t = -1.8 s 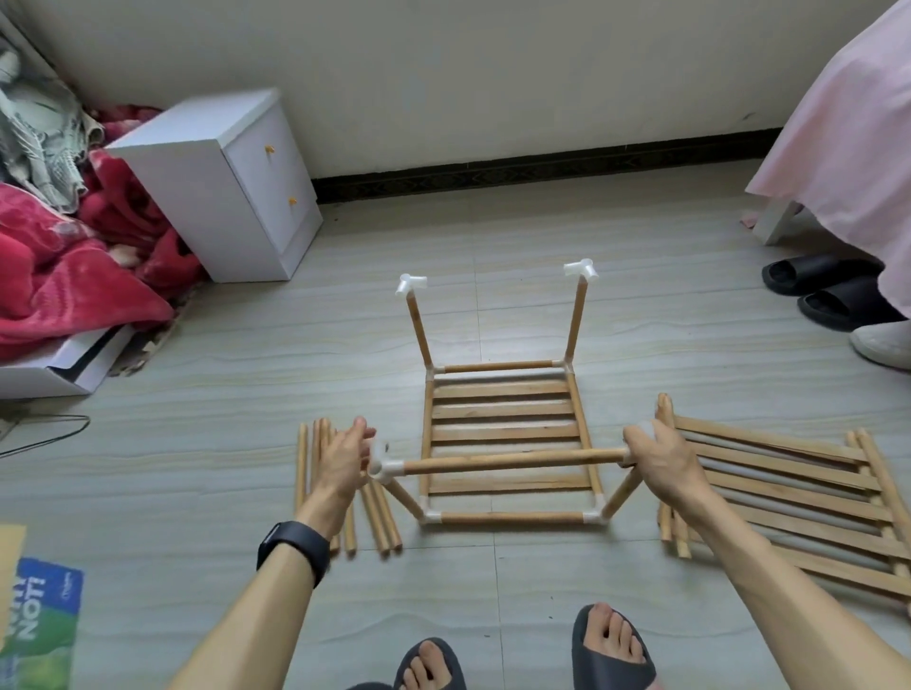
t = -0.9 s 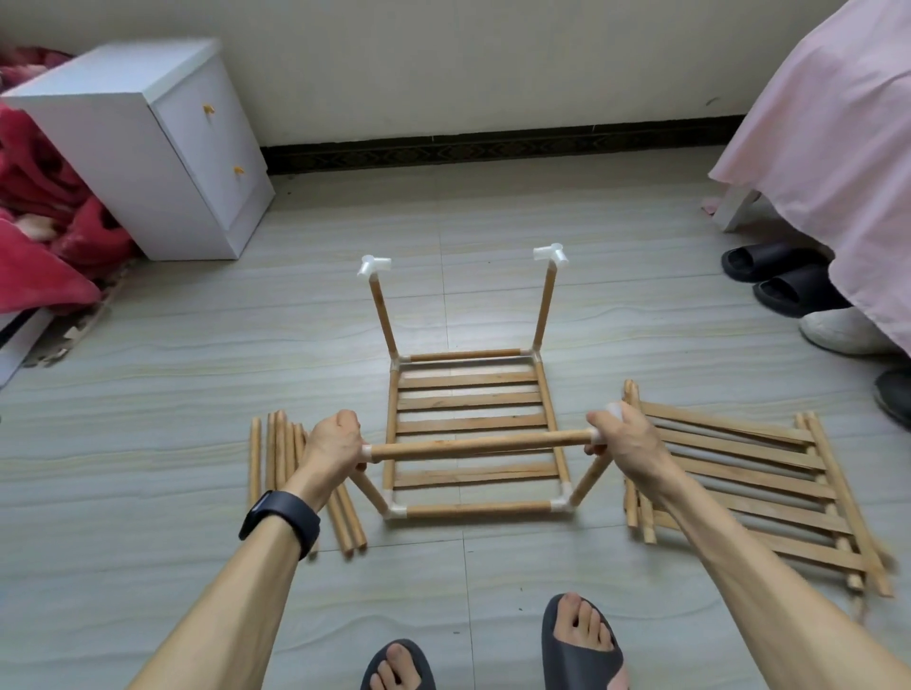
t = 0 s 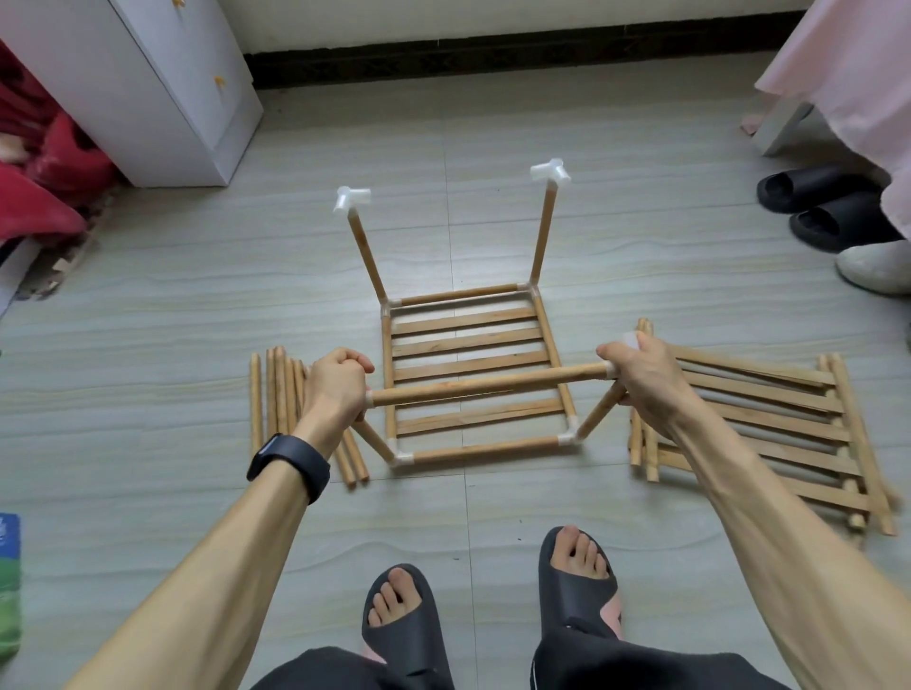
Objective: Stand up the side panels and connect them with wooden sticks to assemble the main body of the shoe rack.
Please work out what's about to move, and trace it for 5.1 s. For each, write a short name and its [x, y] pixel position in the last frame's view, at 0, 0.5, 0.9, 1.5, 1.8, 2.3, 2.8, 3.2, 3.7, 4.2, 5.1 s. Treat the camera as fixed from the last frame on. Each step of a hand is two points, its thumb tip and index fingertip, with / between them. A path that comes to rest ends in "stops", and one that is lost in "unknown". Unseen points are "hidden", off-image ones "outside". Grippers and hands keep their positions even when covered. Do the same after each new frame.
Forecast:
wooden rack frame with white connectors: [470, 349] [473, 337] [476, 347] [469, 333] [479, 328] [489, 329] [478, 337] [478, 339] [475, 339] [471, 347] [471, 347]
round wooden stick: [256, 420] [256, 420] [256, 420] [256, 420] [256, 420] [256, 420] [256, 420] [256, 420] [256, 420] [256, 420] [216, 369]
left hand: [343, 381]/[370, 371] [450, 368]/[460, 389] [386, 328]/[376, 300] [456, 333]/[478, 357] [386, 312]/[377, 295] [356, 326]/[360, 352] [366, 352]/[362, 383] [356, 344]/[377, 378] [363, 345]/[379, 367] [320, 402]/[322, 417] [239, 437]/[243, 444]
right hand: [598, 346]/[613, 358] [563, 298]/[621, 325] [533, 394]/[557, 375] [505, 388]/[520, 359] [499, 399]/[508, 423] [622, 337]/[600, 358] [625, 339]/[619, 378] [620, 328]/[608, 362] [622, 318]/[607, 355] [372, 392]/[392, 344] [312, 438]/[305, 392]

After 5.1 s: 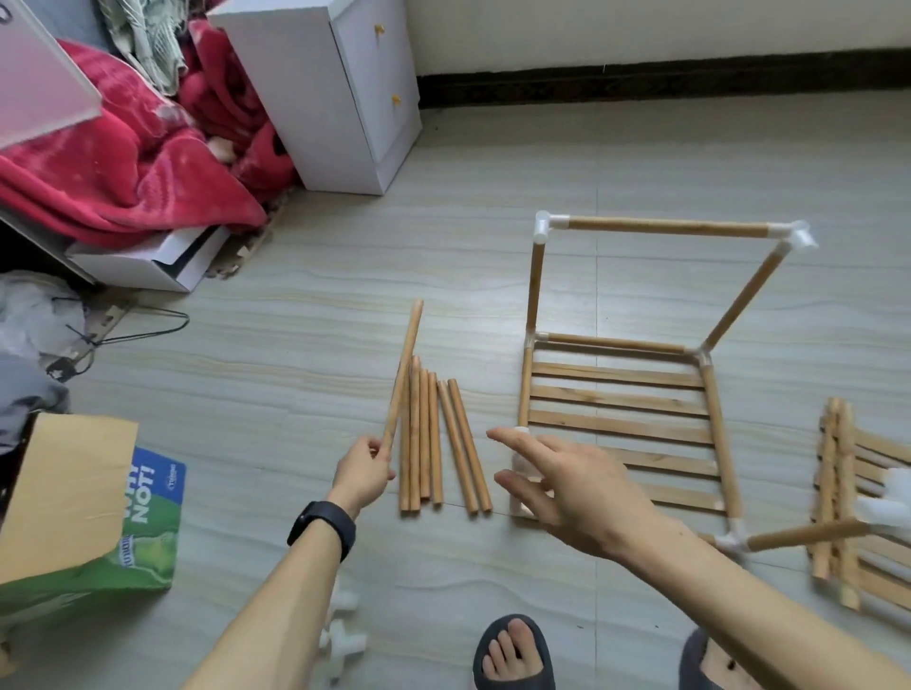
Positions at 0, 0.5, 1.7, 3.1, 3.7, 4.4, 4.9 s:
wooden rack frame with white connectors: [626, 396] [626, 396] [625, 400] [611, 385] [611, 382] [605, 395] [612, 396]
round wooden stick: [401, 381] [853, 503] [736, 510] [711, 479] [696, 467] [682, 468] [682, 462]
left hand: [385, 442]/[386, 450] [571, 413]/[558, 372] [529, 423]/[530, 459] [837, 459]/[819, 475] [831, 446]/[811, 458] [511, 392]/[532, 399] [504, 395]/[526, 390]
right hand: [498, 477]/[486, 423] [816, 430]/[792, 460] [701, 465]/[692, 483] [897, 421]/[838, 458] [856, 429]/[802, 447] [867, 430]/[812, 466] [857, 443]/[804, 475]

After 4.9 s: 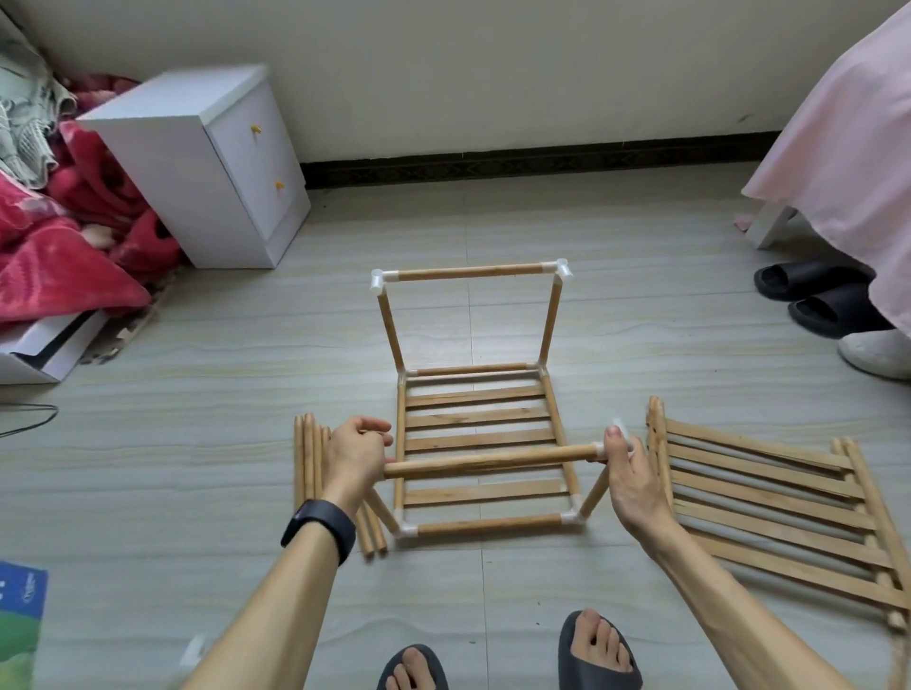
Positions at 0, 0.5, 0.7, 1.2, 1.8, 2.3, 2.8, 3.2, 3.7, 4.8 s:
wooden rack frame with white connectors: [480, 423] [479, 416] [478, 416] [478, 418] [492, 405] [489, 421] [495, 438] [491, 436] [507, 422] [524, 392]
round wooden stick: [492, 460] [495, 456] [492, 470] [488, 465] [587, 406] [603, 402] [623, 383] [619, 377] [636, 387] [603, 411]
left hand: [367, 432]/[386, 425] [412, 433]/[396, 464] [413, 451]/[401, 474] [415, 441]/[403, 463] [507, 429]/[511, 425] [399, 427]/[387, 404] [377, 423]/[374, 427] [376, 418]/[373, 438] [370, 389]/[336, 385] [585, 435]/[560, 443]
right hand: [612, 424]/[596, 456] [557, 383]/[564, 365] [558, 415]/[562, 415] [558, 422]/[561, 437] [525, 444]/[590, 422] [557, 462]/[565, 469] [629, 446]/[625, 452] [630, 436]/[637, 433] [622, 439]/[630, 440] [729, 517]/[719, 528]

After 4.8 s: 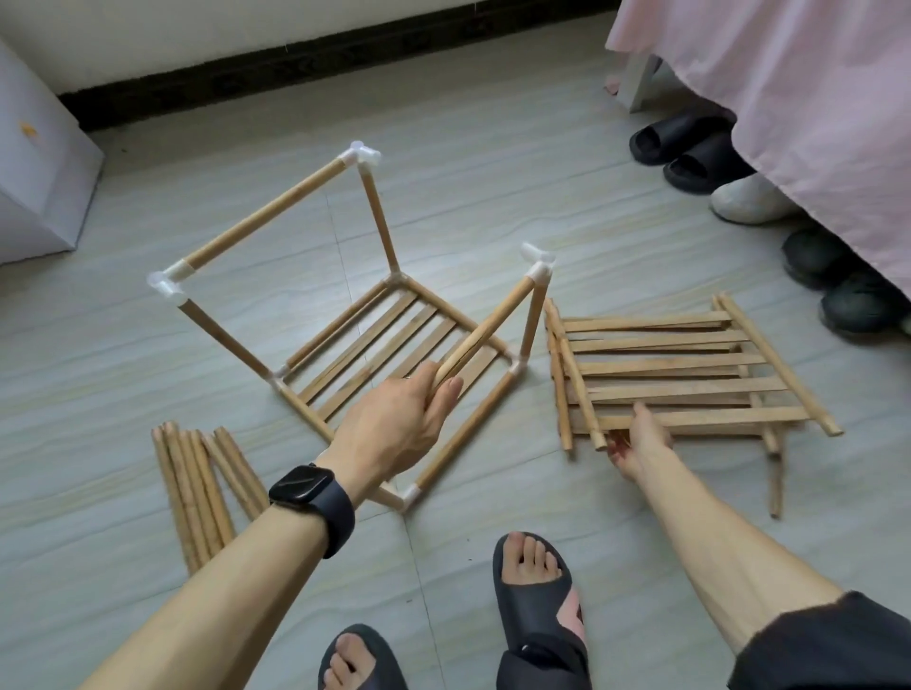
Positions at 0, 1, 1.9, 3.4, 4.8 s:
wooden rack frame with white connectors: [387, 341] [372, 432] [372, 432] [372, 432] [374, 440]
round wooden stick: [470, 346] [364, 507] [364, 507] [364, 507] [377, 525]
slatted wooden panel: [676, 364] [421, 90] [317, 299] [332, 335] [349, 339]
left hand: [457, 378]/[437, 391] [213, 279]/[285, 312] [120, 388]/[133, 399] [192, 425]/[233, 432] [191, 448]/[218, 491]
right hand: [628, 404]/[622, 415] [306, 294]/[291, 324] [528, 325]/[522, 323] [503, 347]/[498, 366] [506, 361]/[514, 365]

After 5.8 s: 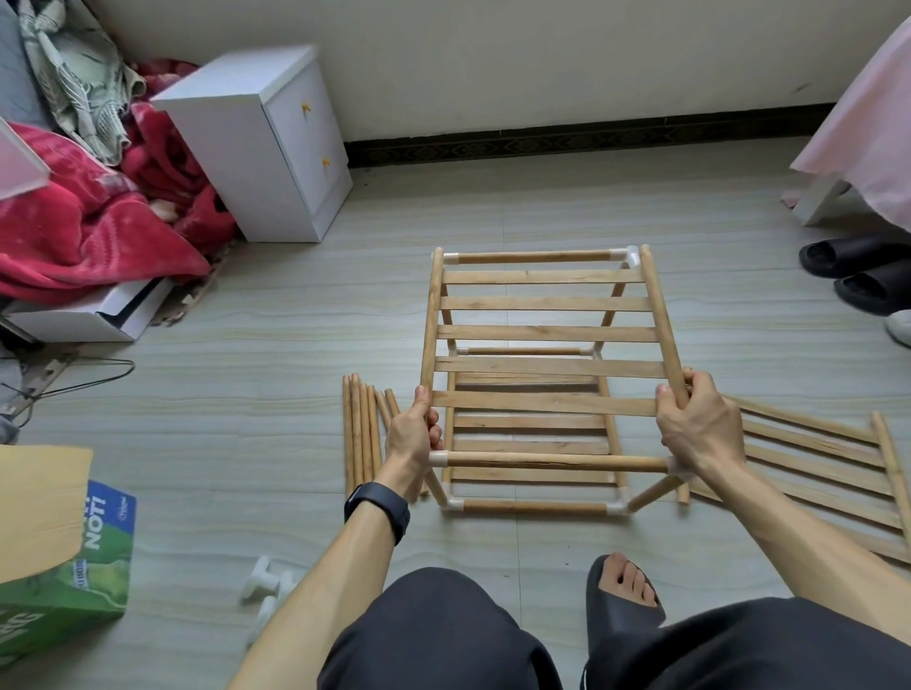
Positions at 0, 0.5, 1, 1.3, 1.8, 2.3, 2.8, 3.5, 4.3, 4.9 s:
wooden rack frame with white connectors: [534, 413] [535, 412] [533, 408] [534, 408] [532, 404] [534, 401] [538, 396] stops
round wooden stick: [555, 461] [556, 451] [551, 454] [549, 459] [558, 457] [547, 445] [543, 436] stops
left hand: [422, 386]/[436, 417] [417, 387]/[443, 404] [423, 382]/[436, 385] [416, 374]/[437, 395] [491, 416]/[467, 377] [524, 449]/[482, 394] [523, 440]/[479, 395] [461, 421]/[452, 398] [440, 353]/[441, 367] [438, 378]/[436, 383]
right hand: [663, 381]/[670, 385] [662, 375]/[671, 394] [660, 382]/[671, 398] [659, 390]/[668, 406] [662, 387]/[669, 409] [587, 461]/[618, 386] [632, 444]/[632, 412] [632, 435]/[631, 412] [642, 358]/[662, 374] [649, 378]/[648, 393]

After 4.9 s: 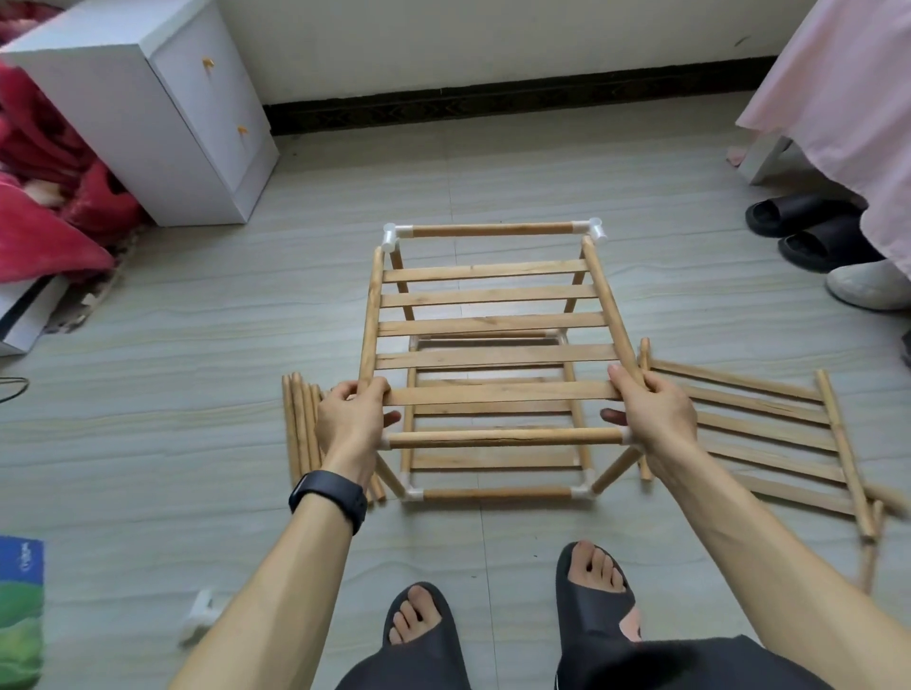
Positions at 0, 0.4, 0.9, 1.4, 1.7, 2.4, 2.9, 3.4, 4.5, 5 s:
wooden rack frame with white connectors: [495, 384] [490, 379] [497, 366] [502, 344] [524, 342] [530, 365] [534, 361] [527, 352] [542, 333] [561, 349]
round wooden stick: [504, 437] [504, 428] [562, 414] [621, 340] [645, 275] [625, 254] [626, 257] [619, 249] [526, 194] [510, 212]
slatted wooden panel: [492, 324] [489, 316] [508, 317] [504, 309] [525, 302] [526, 318] [525, 316] [526, 313] [542, 285] [564, 297]
left hand: [381, 381]/[380, 386] [381, 372]/[381, 379] [453, 394]/[436, 446] [378, 308]/[344, 278] [432, 376]/[433, 380] [468, 426]/[459, 433] [444, 417]/[442, 424] [467, 399]/[457, 414] [409, 358]/[426, 387] [481, 391]/[486, 421]
right hand: [611, 365]/[610, 380] [612, 361]/[604, 375] [599, 308]/[665, 303] [600, 350]/[600, 358] [640, 314]/[670, 312] [510, 417]/[502, 427] [499, 426]/[492, 437] [508, 412]/[497, 424] [660, 336]/[696, 339] [510, 403]/[501, 423]

